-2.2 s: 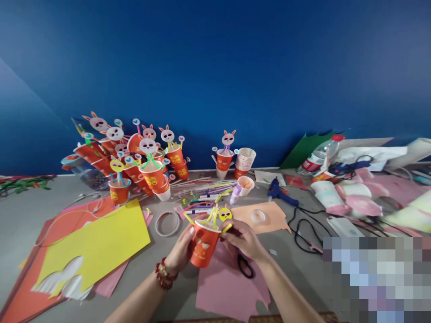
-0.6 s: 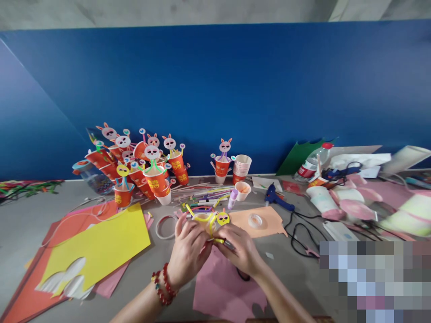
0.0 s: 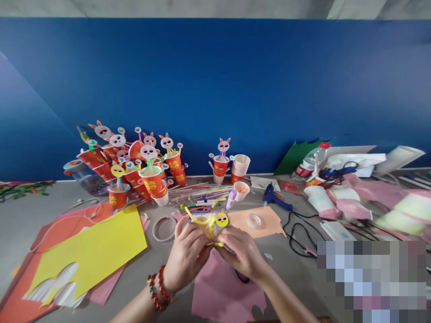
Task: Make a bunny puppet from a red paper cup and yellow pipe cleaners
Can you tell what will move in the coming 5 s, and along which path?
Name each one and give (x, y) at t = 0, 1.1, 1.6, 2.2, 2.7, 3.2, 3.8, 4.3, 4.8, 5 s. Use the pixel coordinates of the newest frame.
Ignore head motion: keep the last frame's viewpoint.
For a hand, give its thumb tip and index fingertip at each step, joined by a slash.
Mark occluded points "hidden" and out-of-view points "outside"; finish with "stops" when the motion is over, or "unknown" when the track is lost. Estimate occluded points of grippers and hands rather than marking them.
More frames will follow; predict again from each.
blue hot glue gun: (273, 197) (273, 197) (273, 197) (279, 187) (276, 225) (246, 246) stops
right hand: (218, 244)/(215, 245) (230, 243)/(227, 227) (275, 200)/(274, 194) (281, 194)/(280, 188) (271, 239)/(265, 242) (258, 264)/(252, 266) (255, 262)/(252, 267) stops

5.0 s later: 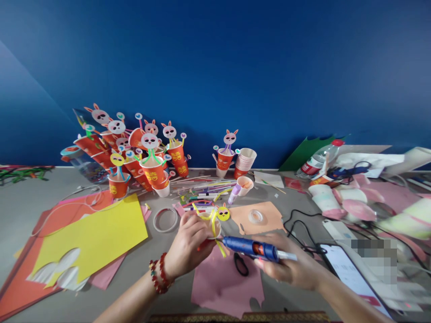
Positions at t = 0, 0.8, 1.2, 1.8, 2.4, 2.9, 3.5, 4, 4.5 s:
blue hot glue gun: (253, 249) (253, 250) (255, 250) (287, 198) (276, 191) (278, 195) stops
right hand: (259, 262)/(253, 263) (262, 262)/(258, 265) (264, 263)/(264, 268) (285, 204)/(288, 200) (268, 201)/(270, 196) (220, 245)/(218, 236) (220, 244)/(219, 239) stops

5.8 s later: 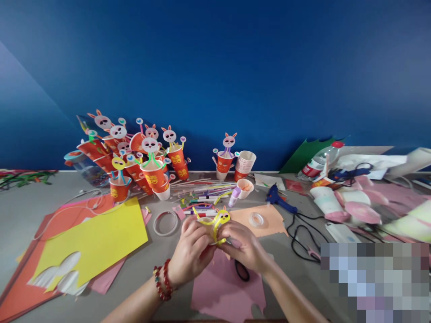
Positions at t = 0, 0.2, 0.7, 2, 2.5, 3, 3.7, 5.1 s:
left hand: (214, 242)/(216, 246) (213, 242)/(216, 246) (213, 241)/(216, 246) (214, 241)/(216, 247) (213, 243)/(216, 246) (213, 242)/(217, 247) (213, 243)/(216, 246) (205, 230)/(220, 238)
right hand: (217, 245)/(220, 244) (217, 244)/(219, 244) (217, 243)/(220, 244) (218, 243)/(221, 244) (218, 244)/(222, 245) (218, 244)/(221, 245) (218, 245)/(220, 244) (229, 229)/(229, 228)

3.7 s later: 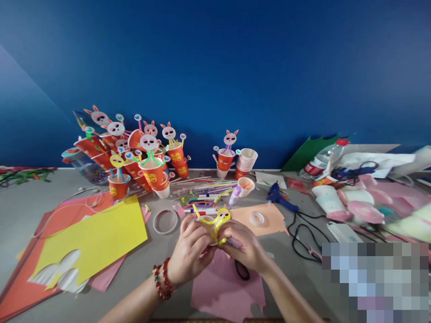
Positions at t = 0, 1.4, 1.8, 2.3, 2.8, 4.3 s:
red paper cup puppet with yellow pipe-cleaner bunny: (211, 234) (215, 237) (218, 235) (222, 235) (224, 234) (216, 242)
left hand: (213, 243)/(216, 245) (205, 230)/(220, 237) (205, 255)/(221, 231) (213, 253)/(224, 242) (213, 248)/(215, 259) (193, 219)/(194, 224)
right hand: (218, 245)/(220, 244) (230, 229)/(229, 228) (234, 226)/(235, 226) (244, 232)/(244, 232) (249, 236)/(247, 234) (234, 242)/(235, 239)

